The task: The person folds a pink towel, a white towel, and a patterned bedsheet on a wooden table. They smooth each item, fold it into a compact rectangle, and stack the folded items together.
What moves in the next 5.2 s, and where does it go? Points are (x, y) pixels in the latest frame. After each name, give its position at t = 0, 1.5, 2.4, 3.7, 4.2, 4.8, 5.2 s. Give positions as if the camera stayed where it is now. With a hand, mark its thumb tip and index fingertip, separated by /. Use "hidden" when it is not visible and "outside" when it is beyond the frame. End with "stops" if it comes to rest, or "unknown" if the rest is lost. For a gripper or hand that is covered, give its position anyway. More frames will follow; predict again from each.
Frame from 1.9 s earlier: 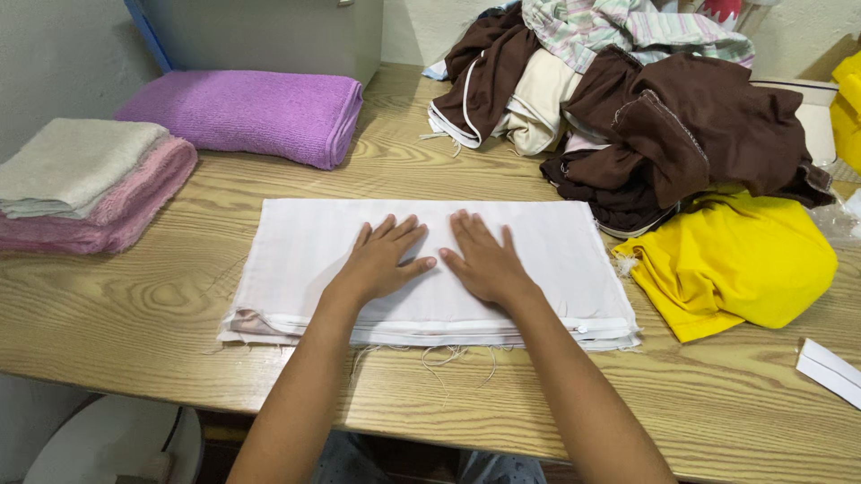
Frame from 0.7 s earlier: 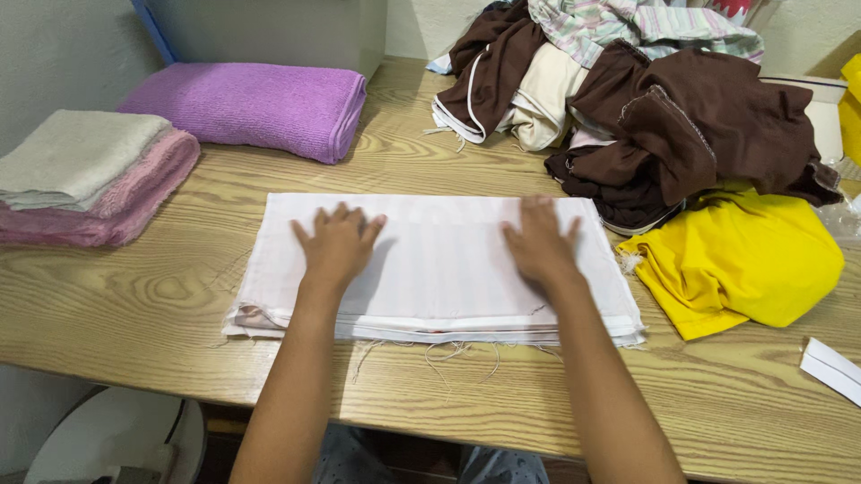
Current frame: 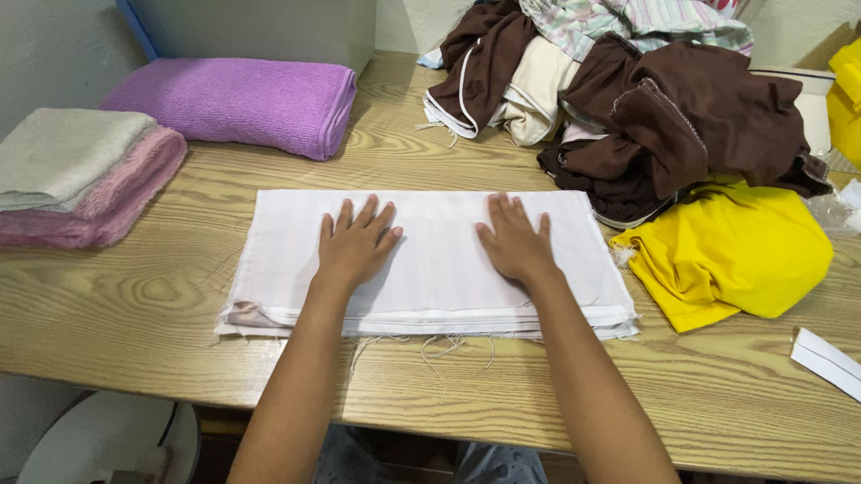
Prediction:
white striped folded cloth: (426, 263) (428, 263) (430, 284) (424, 285) (419, 284) stops
left hand: (399, 231)/(391, 206) (428, 243)/(423, 213) (426, 262)/(421, 233) (352, 232)/(350, 200) (308, 229)/(296, 198) (423, 322)/(412, 280) (417, 300)/(405, 269)
right hand: (478, 224)/(492, 195) (434, 247)/(438, 209) (432, 271)/(438, 231) (519, 224)/(534, 193) (537, 227)/(560, 195) (442, 319)/(453, 272) (438, 311)/(457, 267)

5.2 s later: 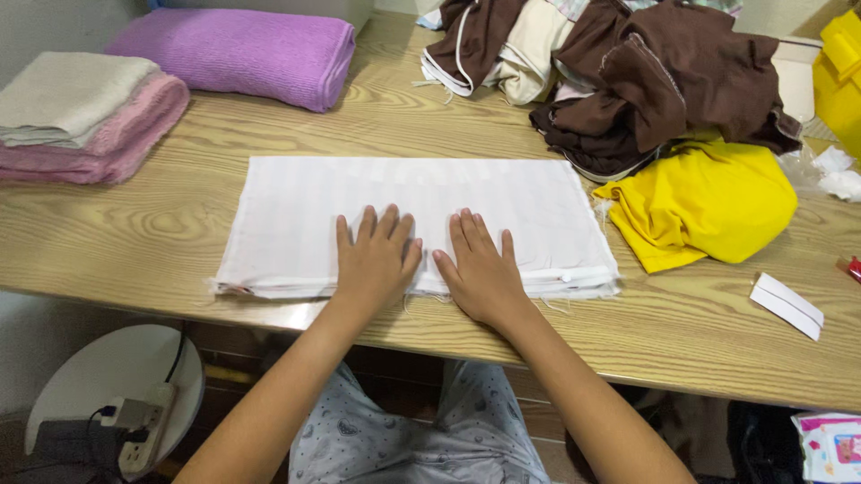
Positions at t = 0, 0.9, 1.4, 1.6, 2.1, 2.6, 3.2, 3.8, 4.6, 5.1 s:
white striped folded cloth: (414, 227) (418, 200) (420, 200) (419, 199) (415, 204) (421, 204) (416, 204) (414, 205) (405, 203) (413, 203)
left hand: (418, 244)/(407, 214) (360, 220)/(368, 193) (304, 225)/(318, 199) (304, 220)/(316, 197) (482, 238)/(472, 223) (463, 232)/(455, 199) (352, 222)/(340, 190) (338, 229)/(335, 194) (412, 229)/(410, 196) (344, 221)/(346, 187)
right hand: (439, 254)/(458, 215) (489, 218)/(498, 183) (532, 214)/(532, 185) (527, 216)/(536, 183) (527, 217)/(537, 184) (536, 217)/(552, 183) (471, 220)/(478, 189) (458, 224)/(460, 190) (429, 226)/(430, 190) (501, 212)/(504, 178)

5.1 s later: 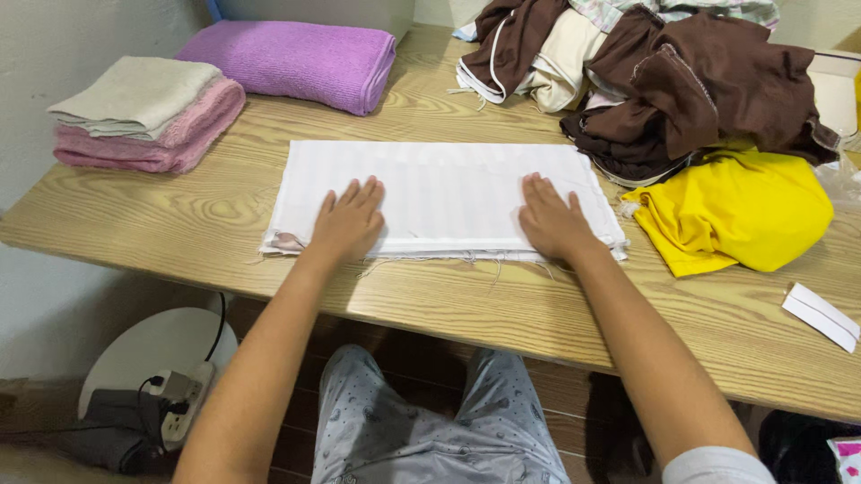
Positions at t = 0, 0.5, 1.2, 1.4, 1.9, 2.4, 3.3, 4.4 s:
white striped folded cloth: (440, 199) (434, 202) (437, 202) (433, 201) (423, 200) (416, 207) (422, 212) (442, 228)
left hand: (376, 213)/(378, 183) (336, 206)/(326, 182) (402, 217)/(409, 192) (392, 217)/(398, 192) (465, 221)/(462, 214) (592, 255)/(589, 236) (590, 291)/(586, 285) (450, 229)/(422, 192)
right hand: (524, 210)/(527, 178) (528, 205)/(535, 181) (509, 210)/(511, 181) (539, 210)/(541, 183) (593, 221)/(606, 214) (601, 236)/(612, 229) (573, 208)/(581, 191) (507, 228)/(509, 195)

